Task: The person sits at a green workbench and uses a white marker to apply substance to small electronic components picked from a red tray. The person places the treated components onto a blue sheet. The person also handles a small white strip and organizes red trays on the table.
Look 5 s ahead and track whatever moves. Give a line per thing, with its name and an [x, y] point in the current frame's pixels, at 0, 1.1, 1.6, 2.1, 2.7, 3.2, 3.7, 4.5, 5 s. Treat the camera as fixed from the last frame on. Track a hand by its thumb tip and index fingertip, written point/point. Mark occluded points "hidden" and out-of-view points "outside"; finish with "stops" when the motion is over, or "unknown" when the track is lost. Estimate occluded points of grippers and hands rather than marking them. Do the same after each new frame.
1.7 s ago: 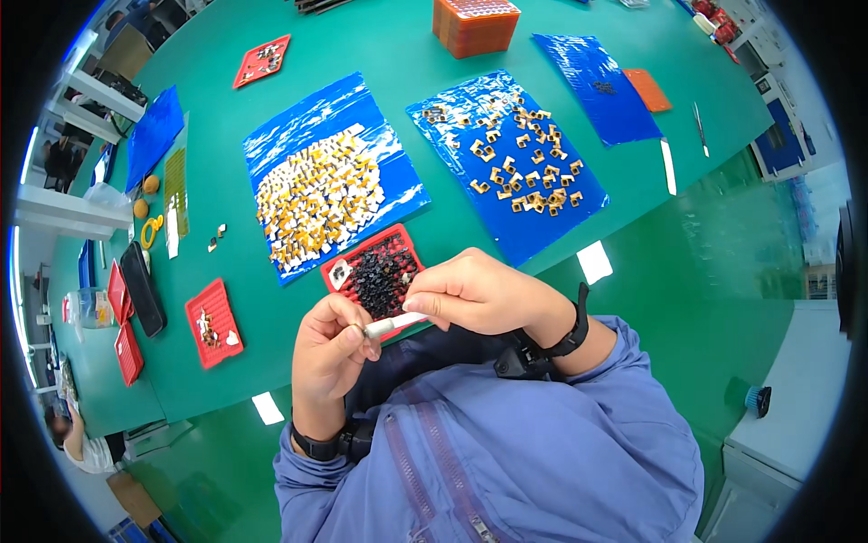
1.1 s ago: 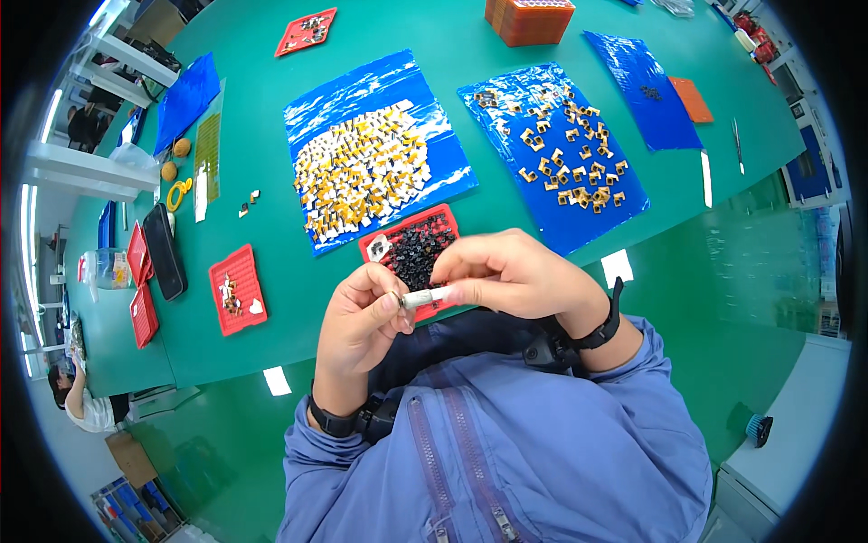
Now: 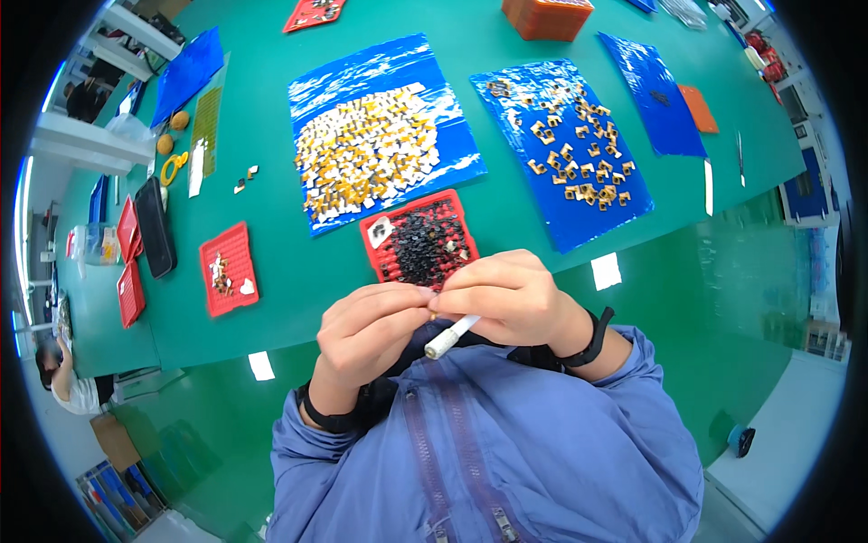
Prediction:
white marker pen: [454, 333] [607, 232] [422, 296] [447, 280] [448, 272] [470, 235] [458, 334] [600, 198] [612, 193]
small gold and black component: hidden [214, 263] [371, 308] [398, 296] [410, 281] [405, 260] [427, 299] hidden hidden
left hand: [427, 313]/[427, 305] [210, 260]/[205, 256] [361, 306]/[358, 298] [384, 289]/[383, 284] [394, 270]/[396, 270] [396, 261]/[393, 260] [416, 302]/[418, 296] [255, 263]/[251, 258] [207, 285]/[201, 281]
right hand: [455, 309]/[443, 301] [590, 234]/[595, 219] [435, 292]/[431, 292] [447, 281]/[453, 280] [458, 281]/[469, 273] [467, 252]/[477, 234] [445, 305]/[440, 293] [602, 189]/[608, 186] [608, 193]/[610, 179]

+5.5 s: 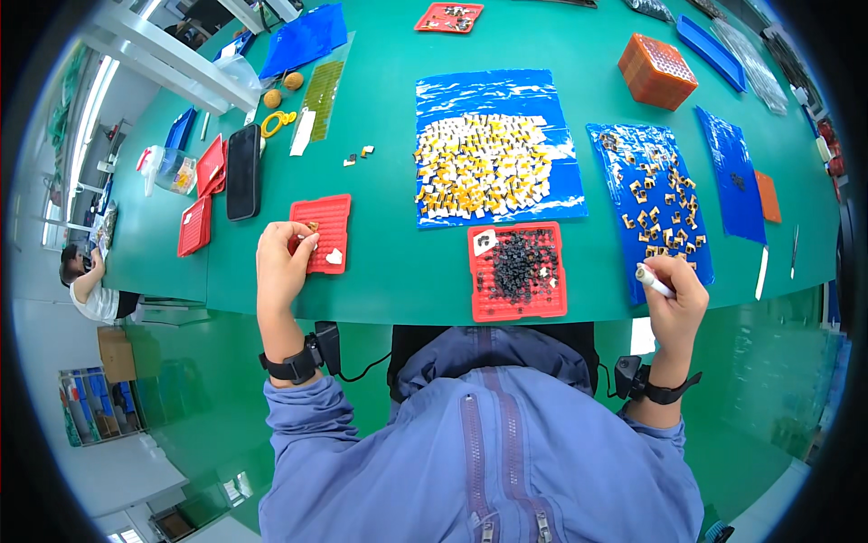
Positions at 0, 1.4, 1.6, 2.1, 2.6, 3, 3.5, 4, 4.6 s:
white marker pen: [655, 282] [537, 293] [538, 293] [545, 292] [543, 289] [562, 277] [555, 352] [615, 279] [668, 228]
small gold and black component: [312, 229] [491, 295] [496, 291] [495, 288] [499, 285] [503, 288] [513, 317] [610, 240] hidden
left hand: [309, 237]/[303, 232] [483, 278]/[480, 283] [487, 273]/[487, 281] [486, 271]/[487, 281] [486, 268]/[489, 276] [490, 293]/[488, 288] [503, 326]/[505, 320] [477, 298]/[478, 289] [289, 231]/[285, 226]
right hand: [644, 270]/[650, 263] [536, 303]/[536, 296] [541, 300]/[540, 295] [549, 284]/[544, 293] [543, 298]/[549, 293] [556, 290]/[562, 277] [531, 333]/[538, 318] [617, 260]/[622, 251] [671, 231]/[671, 220]

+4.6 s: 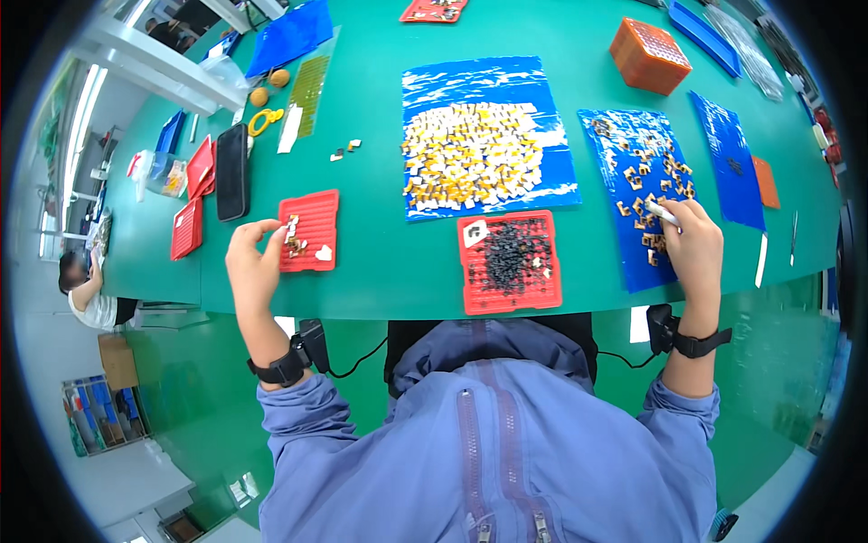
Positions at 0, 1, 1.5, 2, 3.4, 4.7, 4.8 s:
white marker pen: [665, 214] [520, 288] [515, 278] [527, 285] [527, 283] [601, 257] [654, 201]
small gold and black component: [289, 225] [417, 265] [482, 273] [493, 280] [490, 279] hidden hidden
left hand: [279, 229]/[275, 224] [411, 264]/[410, 253] [468, 270]/[472, 255] [478, 272]/[478, 265] [483, 269]/[481, 269] [479, 282]/[486, 259] [425, 263]/[427, 242]
right hand: [668, 217]/[667, 206] [531, 302]/[521, 289] [530, 280]/[520, 283] [540, 281]/[539, 295] [541, 273]/[543, 289] [596, 252]/[599, 238] [655, 209]/[660, 200]

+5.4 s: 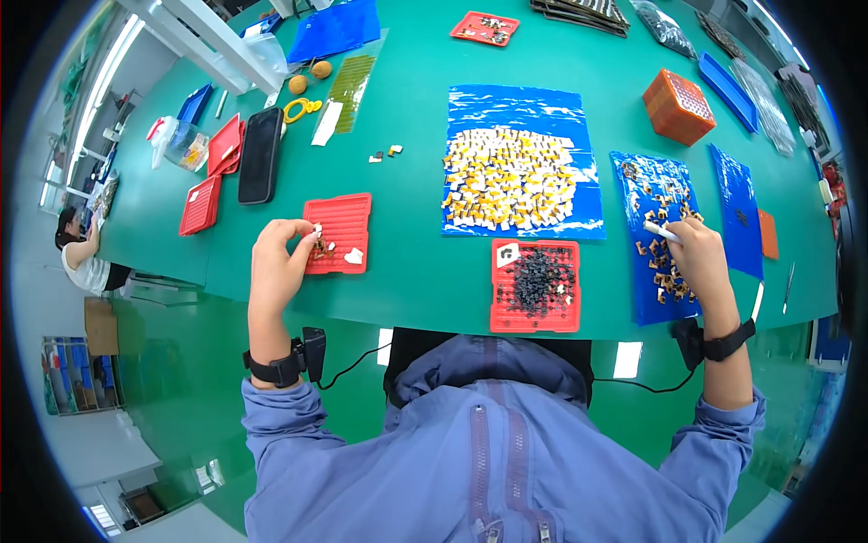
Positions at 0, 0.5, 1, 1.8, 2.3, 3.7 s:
white marker pen: [663, 232] [688, 256] [550, 323] [557, 307] [545, 302] [560, 308]
small gold and black component: [317, 229] [327, 223] [519, 317] [513, 298] [509, 291] [518, 305]
left hand: [312, 234]/[307, 227] [330, 230]/[324, 227] [511, 309]/[508, 303] [511, 289]/[505, 288] [507, 282]/[501, 284] [512, 291]/[507, 294]
right hand: [672, 238]/[671, 232] [675, 267]/[682, 259] [564, 323]/[561, 328] [561, 313]/[559, 310] [562, 298]/[554, 312] [560, 313]/[556, 306]

